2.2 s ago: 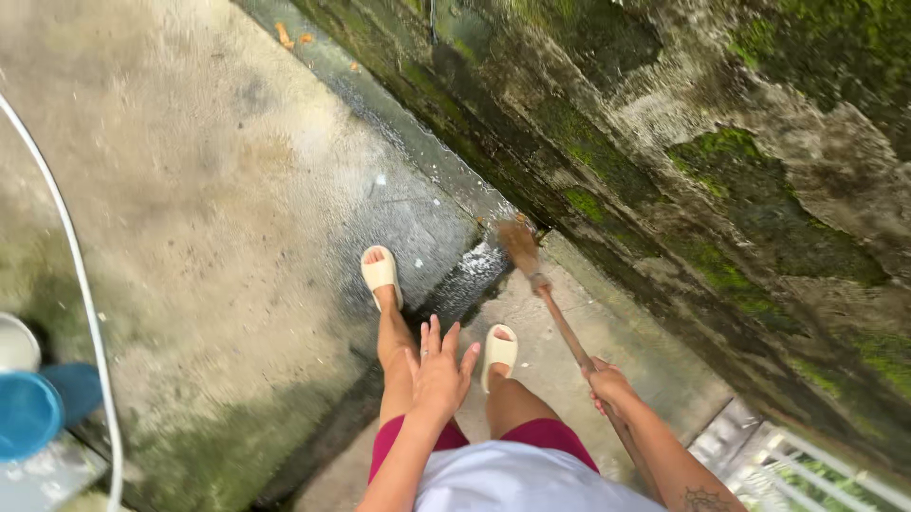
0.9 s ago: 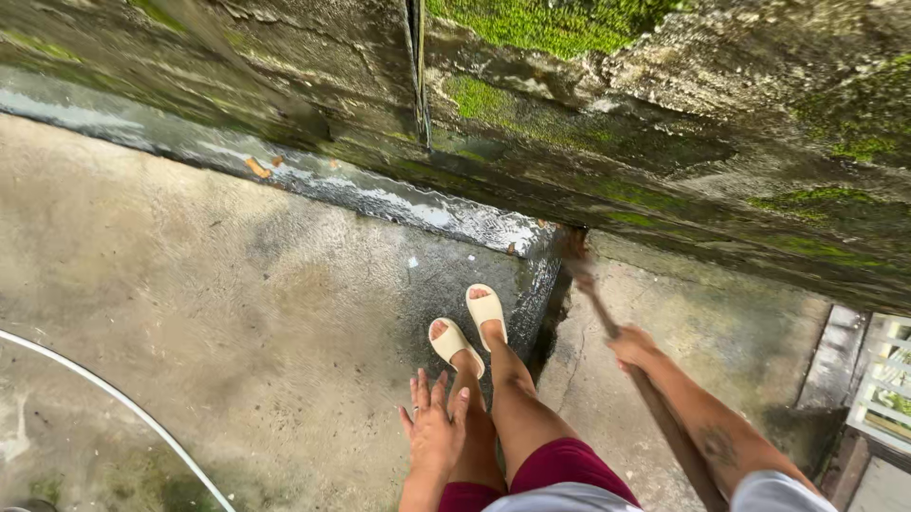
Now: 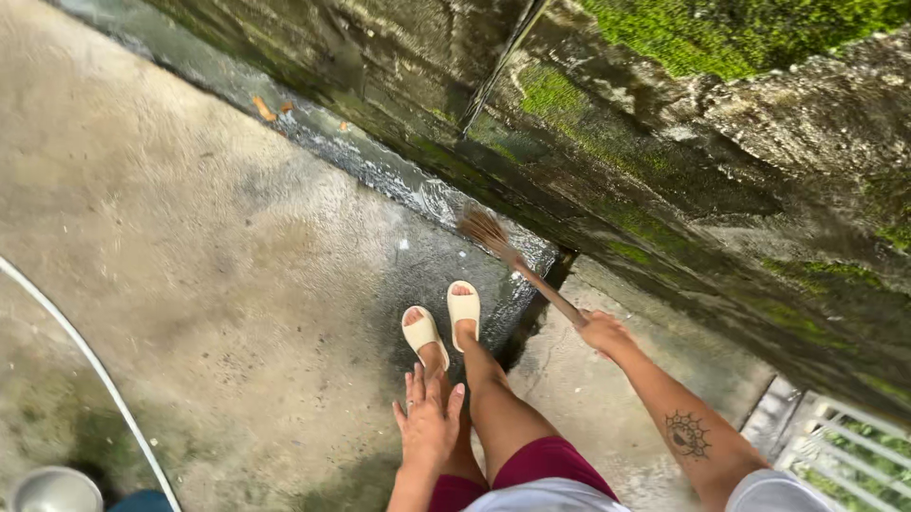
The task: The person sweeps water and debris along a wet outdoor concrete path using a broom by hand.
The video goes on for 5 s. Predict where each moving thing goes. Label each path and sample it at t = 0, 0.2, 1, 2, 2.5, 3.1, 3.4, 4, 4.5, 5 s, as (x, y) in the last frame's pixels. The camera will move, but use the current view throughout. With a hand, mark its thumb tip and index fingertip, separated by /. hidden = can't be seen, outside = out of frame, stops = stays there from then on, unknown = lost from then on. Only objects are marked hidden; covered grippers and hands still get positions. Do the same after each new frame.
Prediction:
left hand: (461, 390)/(437, 373) (455, 383)/(432, 369) (450, 386)/(423, 372) (425, 401)/(398, 389) (359, 408)/(335, 396) (249, 413)/(232, 399) (223, 371)/(205, 361) (278, 271)/(264, 249) (195, 251)/(187, 229) (136, 215)/(138, 192)
right hand: (582, 329)/(587, 318) (620, 341)/(628, 322) (595, 383)/(592, 353) (568, 326)/(578, 314) (416, 393)/(412, 373) (303, 370)/(298, 343) (300, 255)/(305, 242) (547, 361)/(555, 357) (402, 249)/(410, 249) (468, 286)/(473, 297)

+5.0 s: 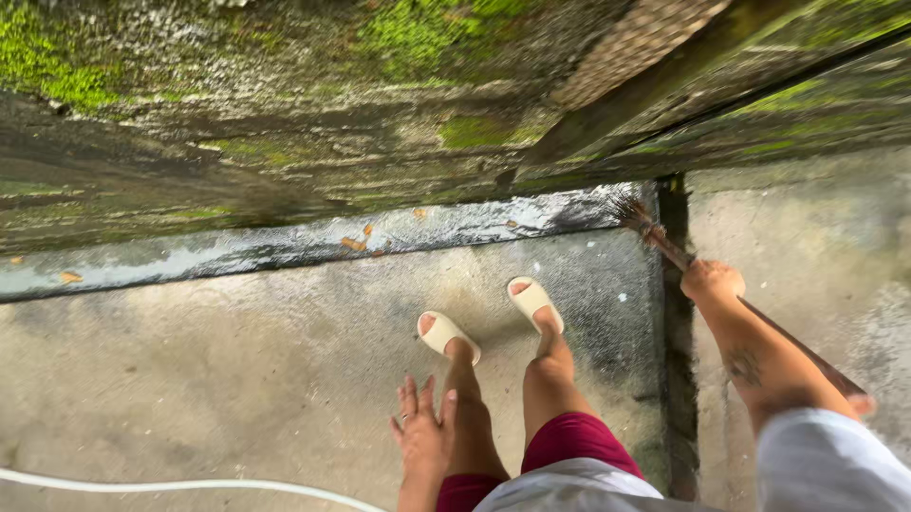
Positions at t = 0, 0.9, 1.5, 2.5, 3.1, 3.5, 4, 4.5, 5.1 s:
left hand: (454, 391)/(429, 373) (419, 397)/(396, 381) (368, 425)/(348, 415) (182, 414)/(183, 417) (64, 448)/(69, 447) outside outside outside outside
right hand: (685, 271)/(690, 276) (505, 265)/(529, 272) (504, 286)/(507, 276) (315, 266)/(324, 247) (196, 284)/(211, 281) (190, 308)/(211, 309) (98, 300)/(105, 302) outside outside

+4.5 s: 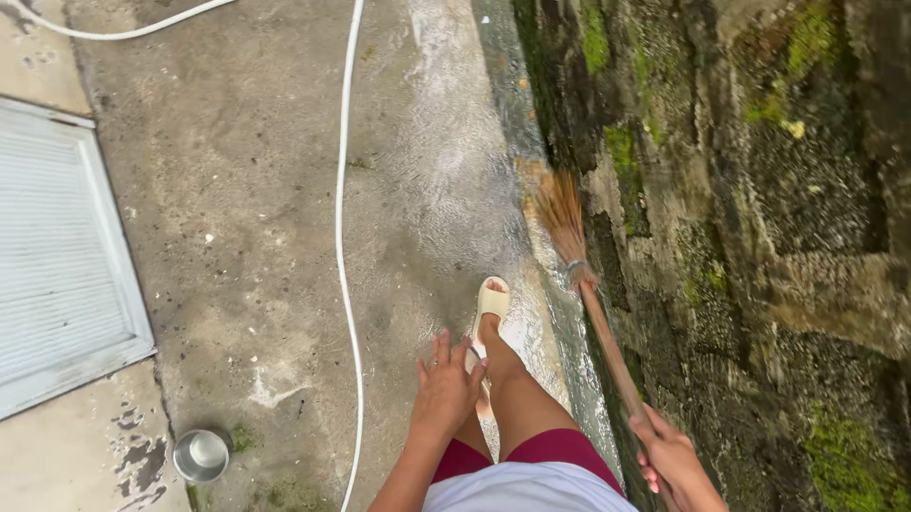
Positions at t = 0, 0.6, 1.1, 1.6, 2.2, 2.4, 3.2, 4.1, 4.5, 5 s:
left hand: (484, 363)/(464, 338) (381, 353)/(367, 328) (394, 351)/(386, 325) (451, 408)/(433, 374) (500, 424)/(483, 391) (516, 417)/(499, 385) (437, 230)/(424, 205) (381, 10)/outside outside outside
right hand: (633, 418)/(639, 400) (485, 296)/(495, 283) (440, 372)/(454, 351) (542, 473)/(547, 435) (605, 497)/(619, 467) outside (544, 225)/(542, 238) (506, 111)/(504, 124) (522, 89)/(520, 116) (464, 2)/(470, 22)

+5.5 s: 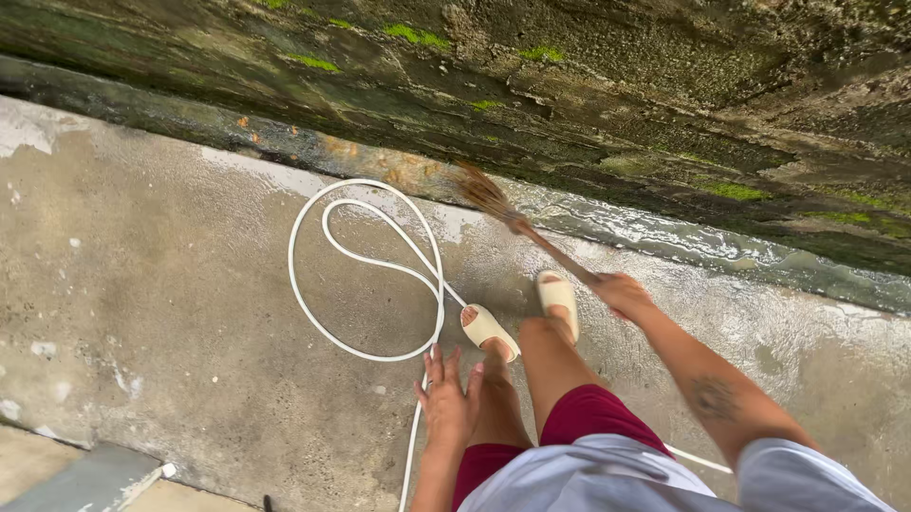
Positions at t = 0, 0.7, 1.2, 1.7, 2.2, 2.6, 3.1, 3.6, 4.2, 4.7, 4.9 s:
left hand: (481, 369)/(455, 347) (418, 273)/(399, 252) (264, 258)/(261, 236) (165, 226)/(167, 203) (102, 158)/(111, 135) (66, 116)/(82, 91) outside outside outside outside outside
right hand: (589, 284)/(601, 278) (482, 241)/(493, 237) (536, 276)/(547, 284) (283, 201)/(305, 197) (387, 216)/(397, 229) (212, 173)/(224, 179) (255, 197)/(267, 203) (158, 165)/(170, 176) (148, 144)/(167, 151) (156, 162)/(175, 171) (28, 131)/(49, 139)

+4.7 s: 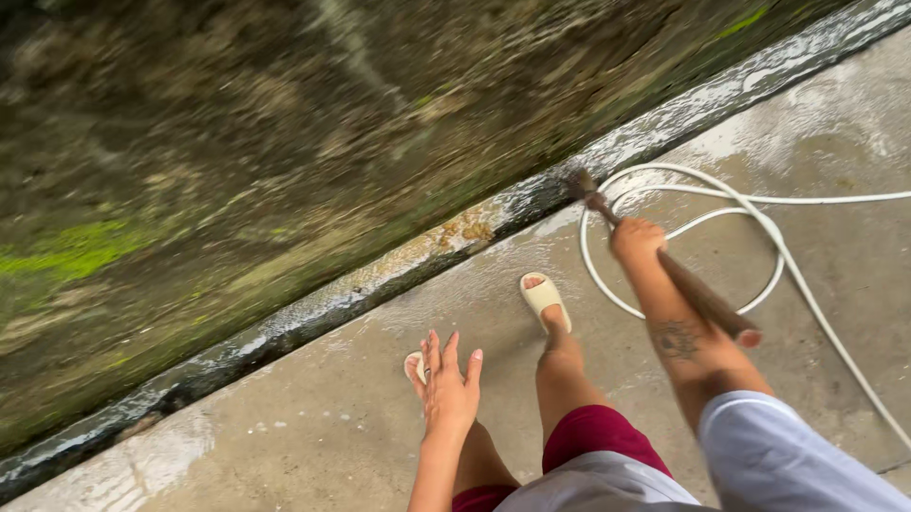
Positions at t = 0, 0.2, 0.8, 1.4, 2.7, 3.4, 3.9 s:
left hand: (476, 356)/(450, 335) (395, 403)/(373, 380) (391, 418)/(374, 391) (367, 408)/(349, 383) (235, 484)/(231, 451) (247, 462)/(240, 432) (241, 467)/(235, 440)
right hand: (617, 231)/(631, 228) (473, 302)/(482, 300) (552, 271)/(565, 273) (462, 302)/(484, 296) (442, 335)/(456, 334) (387, 333)/(413, 345) (375, 330)/(389, 326)

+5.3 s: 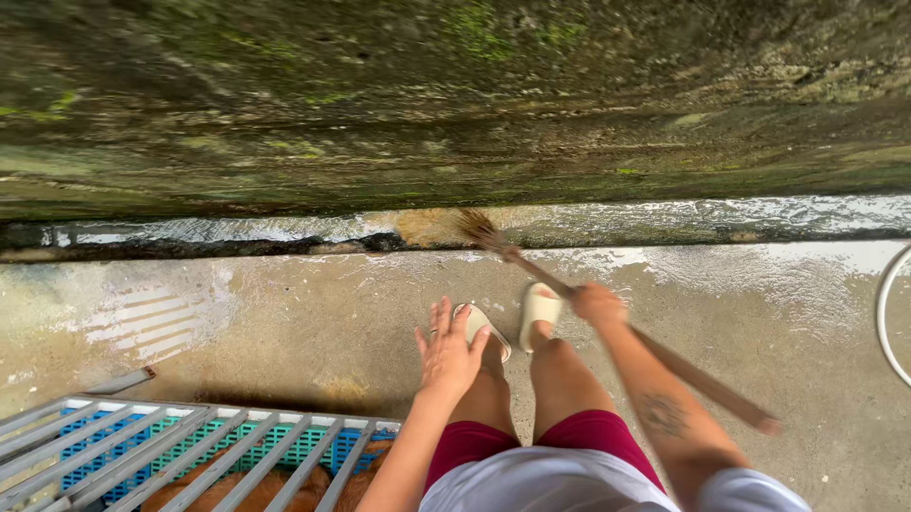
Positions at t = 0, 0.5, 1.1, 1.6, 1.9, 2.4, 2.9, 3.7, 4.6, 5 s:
left hand: (486, 329)/(465, 305) (471, 323)/(452, 297) (306, 318)/(298, 292) (295, 319)/(287, 297) (277, 319)/(266, 295) (263, 316)/(258, 294) (118, 320)/(117, 303) (87, 308)/(94, 289) outside outside
right hand: (574, 289)/(582, 299) (671, 297)/(688, 300) (434, 284)/(438, 285) (469, 270)/(481, 269) (346, 280)/(360, 278) (482, 294)/(503, 293) (236, 270)/(251, 270) (315, 286)/(330, 293) (140, 276)/(157, 284) (163, 275)/(179, 286)

